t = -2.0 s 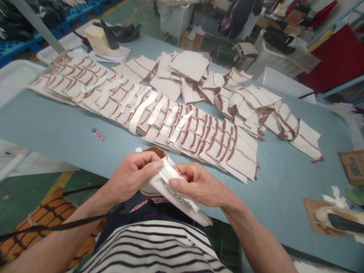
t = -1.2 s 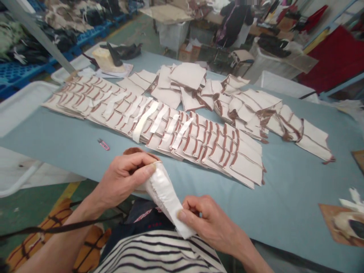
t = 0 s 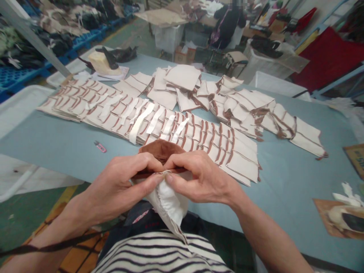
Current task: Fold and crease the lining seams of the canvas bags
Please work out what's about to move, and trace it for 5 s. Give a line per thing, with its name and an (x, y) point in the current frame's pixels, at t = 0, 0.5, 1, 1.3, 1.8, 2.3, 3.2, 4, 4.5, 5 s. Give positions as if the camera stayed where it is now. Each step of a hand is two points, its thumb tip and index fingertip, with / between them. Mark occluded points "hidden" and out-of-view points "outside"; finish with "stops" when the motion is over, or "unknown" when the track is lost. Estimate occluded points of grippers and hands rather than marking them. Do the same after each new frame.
cream canvas bag with brown lining and attached white strip: (165, 190) (166, 194) (170, 200) (167, 198) (166, 199) (157, 203) (159, 203) (169, 196) (136, 189) (33, 178)
left hand: (159, 172)/(161, 180) (155, 177)/(166, 183) (161, 186)/(167, 183) (160, 177)/(150, 201) (157, 186)/(148, 203) (154, 190)/(135, 200) (154, 188)/(143, 204) (157, 161)/(151, 178) (137, 178)/(141, 184) (8, 150)/(36, 154)
right hand: (170, 177)/(168, 182) (170, 183)/(174, 185) (168, 185)/(176, 191) (174, 184)/(169, 191) (172, 181)/(169, 191) (158, 187)/(167, 198) (160, 194)/(163, 199) (171, 164)/(166, 174) unknown

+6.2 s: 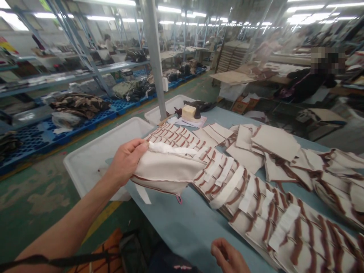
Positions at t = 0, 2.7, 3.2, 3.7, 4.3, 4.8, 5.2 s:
left hand: (151, 145)/(149, 151) (241, 245)/(229, 243) unknown
right hand: (211, 243)/(212, 254) outside outside unknown

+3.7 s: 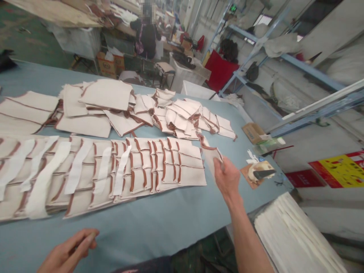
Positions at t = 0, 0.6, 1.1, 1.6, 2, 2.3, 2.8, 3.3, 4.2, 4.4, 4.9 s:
cream canvas bag with brown lining: (212, 158) outside hidden hidden hidden hidden hidden hidden outside outside (38, 258)
left hand: (93, 234)/(96, 237) outside outside outside outside outside outside outside outside (23, 269)/outside unknown
right hand: (215, 158)/(215, 158) outside unknown

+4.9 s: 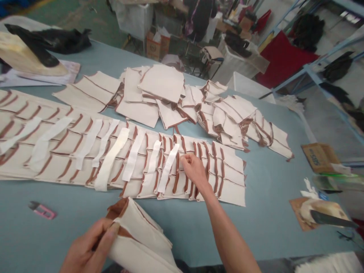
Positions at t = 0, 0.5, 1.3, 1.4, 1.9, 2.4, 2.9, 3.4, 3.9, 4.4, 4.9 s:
cream canvas bag with brown lining: (134, 268) (142, 233) outside outside hidden hidden hidden hidden hidden outside outside
white fabric strip: (168, 168) (167, 169) (166, 210) (158, 270) outside outside outside outside outside outside outside
right hand: (183, 158)/(181, 161) (175, 149)/(176, 151) (164, 221)/(171, 207) outside/(162, 262) unknown

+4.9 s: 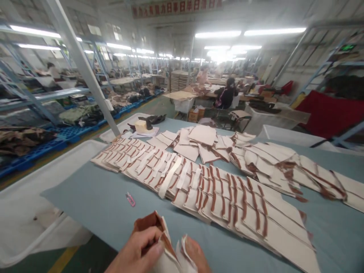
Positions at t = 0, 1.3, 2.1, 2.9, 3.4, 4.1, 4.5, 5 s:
cream canvas bag with brown lining: (162, 250) (192, 236) (192, 228) (185, 218) (185, 226) (181, 253) (185, 264) (185, 264)
white fabric strip: (185, 256) (193, 227) (194, 211) (193, 210) (193, 230) (191, 261) outside outside
left hand: (166, 239)/(165, 257) (184, 210)/(187, 229) (187, 208)/(187, 220) (182, 206)/(189, 218) (182, 209)/(187, 220) (180, 225)/(181, 241) (178, 235)/(185, 255) (176, 231)/(186, 239)
right hand: (187, 237)/(179, 250) (187, 211)/(193, 221) (188, 207)/(193, 213) (190, 202)/(194, 212) (186, 209)/(190, 218) (199, 214)/(200, 209) (186, 241)/(203, 243) (186, 241)/(197, 246)

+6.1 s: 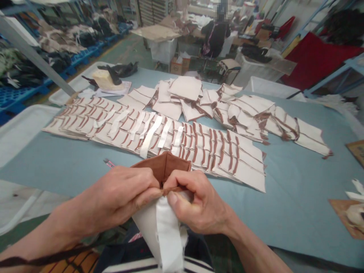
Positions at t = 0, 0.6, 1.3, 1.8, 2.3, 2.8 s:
cream canvas bag with brown lining: (161, 209) (158, 195) (151, 197) (146, 189) (143, 177) (141, 189)
white fabric strip: (169, 234) (160, 214) (157, 201) (146, 174) (147, 172) (147, 215)
left hand: (155, 188)/(143, 204) (163, 172)/(141, 188) (155, 167)/(133, 177) (137, 153)/(130, 170) (128, 148)/(122, 166) (122, 186)/(111, 207)
right hand: (171, 201)/(173, 204) (161, 179)/(166, 192) (156, 168)/(160, 176) (147, 189)/(150, 181) (159, 180)/(169, 202) (186, 210)/(187, 228)

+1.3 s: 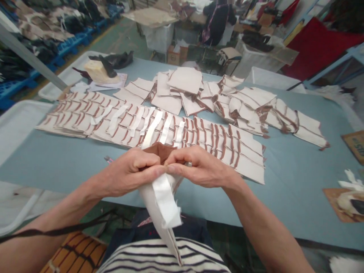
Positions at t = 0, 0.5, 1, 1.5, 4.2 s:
cream canvas bag with brown lining: (161, 197) (155, 189) (149, 177) (148, 188) (165, 228)
white fabric strip: (167, 201) (153, 173) (154, 171) (156, 213) hidden
left hand: (162, 167)/(141, 178) (142, 153)/(136, 169) (132, 148)/(126, 166) (132, 190)/(121, 210) (153, 179)/(151, 192)
right hand: (164, 168)/(168, 175) (156, 190)/(157, 180) (168, 180)/(178, 200) (192, 205)/(193, 222) (171, 180)/(176, 187)

